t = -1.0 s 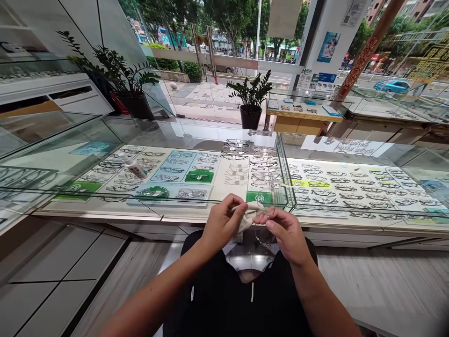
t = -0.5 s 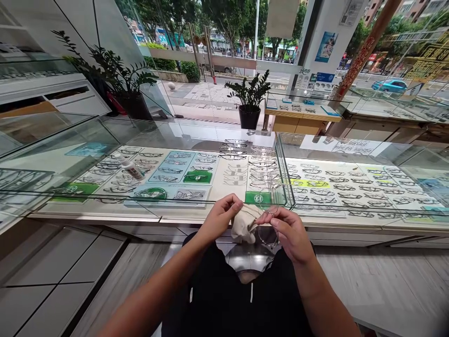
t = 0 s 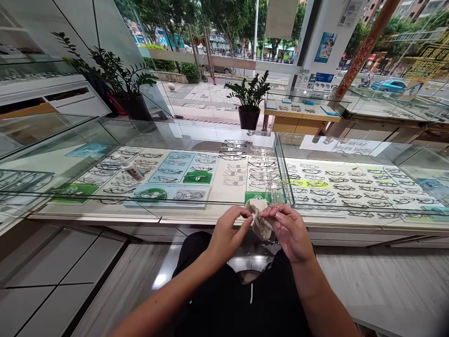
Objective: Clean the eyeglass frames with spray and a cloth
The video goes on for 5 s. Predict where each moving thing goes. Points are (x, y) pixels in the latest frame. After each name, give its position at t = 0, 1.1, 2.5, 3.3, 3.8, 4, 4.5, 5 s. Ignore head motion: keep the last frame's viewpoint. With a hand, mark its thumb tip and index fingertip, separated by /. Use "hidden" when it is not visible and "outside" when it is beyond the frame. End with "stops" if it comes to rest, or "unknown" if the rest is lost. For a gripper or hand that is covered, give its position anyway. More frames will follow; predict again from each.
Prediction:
beige cleaning cloth: (259, 218) (229, 227) (238, 218) (250, 209) (246, 211) (247, 209) (249, 204) (248, 204)
thin silver wire eyeglasses: (265, 227) (272, 231) (249, 232) (242, 229) (238, 228) (238, 227) (242, 219) (241, 217)
left hand: (252, 220)/(251, 220) (232, 197)/(225, 207) (249, 198)/(249, 201) (241, 204)/(242, 208) (241, 204)/(237, 207) (235, 198)/(238, 211) (237, 196)/(239, 207) (236, 189)/(240, 200)
right hand: (276, 213)/(272, 216) (274, 216)/(269, 220) (247, 218)/(244, 226) (239, 221)/(237, 228) (236, 224)/(231, 218) (239, 224)/(234, 227) (241, 215)/(237, 215) (241, 213)/(236, 213)

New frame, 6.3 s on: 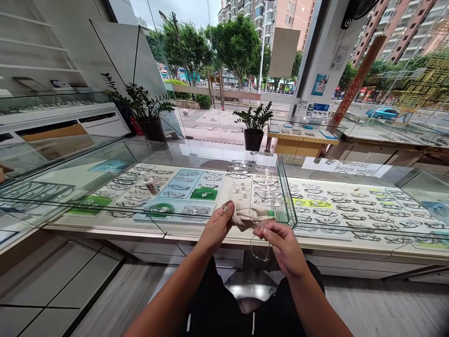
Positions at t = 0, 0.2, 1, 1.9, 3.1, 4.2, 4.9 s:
beige cleaning cloth: (246, 216) (251, 228) (251, 235) (248, 229) (249, 231) (249, 227) (251, 225)
thin silver wire eyeglasses: (257, 236) (264, 227) (257, 228) (257, 224) stops
left hand: (234, 202)/(242, 213) (241, 215)/(243, 232) (258, 232)/(261, 221) (254, 222)/(260, 215) (252, 225)/(255, 224) (252, 214)/(259, 215) (259, 223)/(263, 214)
right hand: (263, 228)/(259, 234) (270, 218)/(264, 222) (258, 214)/(253, 216) (258, 215)/(255, 213) (253, 218)/(250, 220) (258, 212)/(257, 216) (261, 211)/(259, 214)

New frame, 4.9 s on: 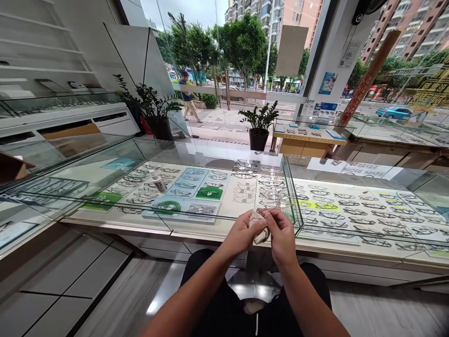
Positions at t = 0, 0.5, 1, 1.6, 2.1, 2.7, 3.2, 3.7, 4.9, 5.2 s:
beige cleaning cloth: (259, 227) (260, 230) (258, 231) (265, 228) (265, 223) (259, 216) (219, 202) (190, 192) stops
thin silver wire eyeglasses: (263, 223) (264, 224) (264, 225) (268, 223) (269, 219) (276, 214) (289, 219) (285, 216) (281, 116) (277, 117)
left hand: (266, 224)/(270, 216) (266, 223)/(271, 219) (263, 219)/(268, 217) (267, 217)/(271, 219) (269, 218)/(271, 218) (252, 203)/(253, 207) unknown
right hand: (268, 213)/(266, 215) (268, 216)/(267, 217) (266, 217)/(265, 218) (272, 214)/(270, 216) (276, 209)/(274, 210) (282, 206)/(280, 207) (292, 204)/(287, 208) (278, 198)/(279, 207) (291, 122)/(302, 108) (288, 127)/(297, 114)

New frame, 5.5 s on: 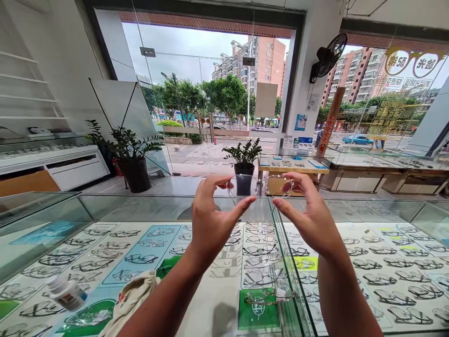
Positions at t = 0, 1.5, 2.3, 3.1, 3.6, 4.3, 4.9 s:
thin silver wire eyeglasses: (259, 185) (262, 187) (263, 187) (262, 183) (261, 184) (263, 193) (268, 211)
left hand: (253, 197)/(234, 180) (257, 196)/(240, 181) (259, 198)/(240, 184) (251, 192)/(233, 173) (253, 194)/(236, 174) (258, 200)/(253, 178) (254, 217)/(254, 193)
right hand: (276, 199)/(283, 178) (277, 199)/(285, 179) (278, 198)/(283, 178) (294, 179)/(289, 176) (294, 176)/(285, 174) (273, 195)/(270, 196) (272, 208)/(275, 215)

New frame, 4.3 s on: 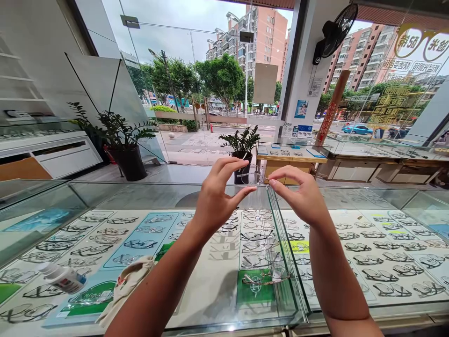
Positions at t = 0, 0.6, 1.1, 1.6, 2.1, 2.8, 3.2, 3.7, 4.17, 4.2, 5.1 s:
thin silver wire eyeglasses: (261, 180) (266, 199) (266, 198) (268, 198) (267, 192) (263, 186) (260, 177) (253, 176) (235, 218) (231, 224) (226, 249)
left hand: (256, 187)/(251, 164) (251, 205)/(252, 180) (236, 182)/(241, 178) (237, 187)/(243, 187) (242, 183)/(246, 179) (256, 186)/(252, 174) (250, 182)/(247, 169) (257, 182)/(254, 185) (239, 207)/(234, 212) (236, 211)/(231, 215) (219, 242)/(219, 242)
right hand: (272, 182)/(268, 184) (271, 196)/(273, 202) (272, 198)/(275, 204) (274, 193)/(278, 200) (274, 188)/(275, 194) (268, 185)/(268, 190) (265, 181)/(263, 183) (256, 184)/(250, 182) (269, 196)/(285, 213) (273, 197)/(290, 213) (293, 206)/(303, 218)

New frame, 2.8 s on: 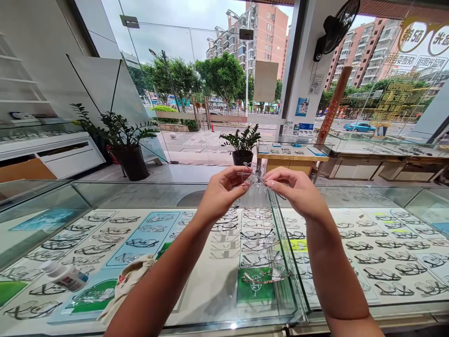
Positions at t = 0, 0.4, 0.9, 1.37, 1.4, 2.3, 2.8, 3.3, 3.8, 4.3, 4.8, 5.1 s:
thin silver wire eyeglasses: (258, 184) (256, 176) (249, 174) (233, 213) (228, 218) (224, 244) (217, 221) stops
black-rimmed eyeglasses: hidden hidden hidden hidden hidden (228, 219) (231, 219) (241, 204) (252, 207) stops
left hand: (254, 185)/(250, 173) (248, 180)/(245, 168) (255, 181)/(252, 184) (237, 206)/(232, 211) (234, 210)/(229, 214) (219, 241)/(219, 241) (220, 227)/(221, 227) (240, 205)/(235, 208) (251, 209)/(250, 211) (250, 210)/(249, 212) (248, 210)/(245, 214) (249, 213)/(247, 216)
right hand: (266, 184)/(266, 188) (263, 180)/(261, 182) (253, 183)/(248, 180) (267, 195)/(284, 212) (272, 196)/(289, 212) (293, 205)/(303, 217) (290, 205)/(300, 218) (281, 200)/(291, 214) (264, 201)/(276, 216) (252, 216)/(254, 217) (273, 202)/(271, 201) (279, 199)/(278, 193)

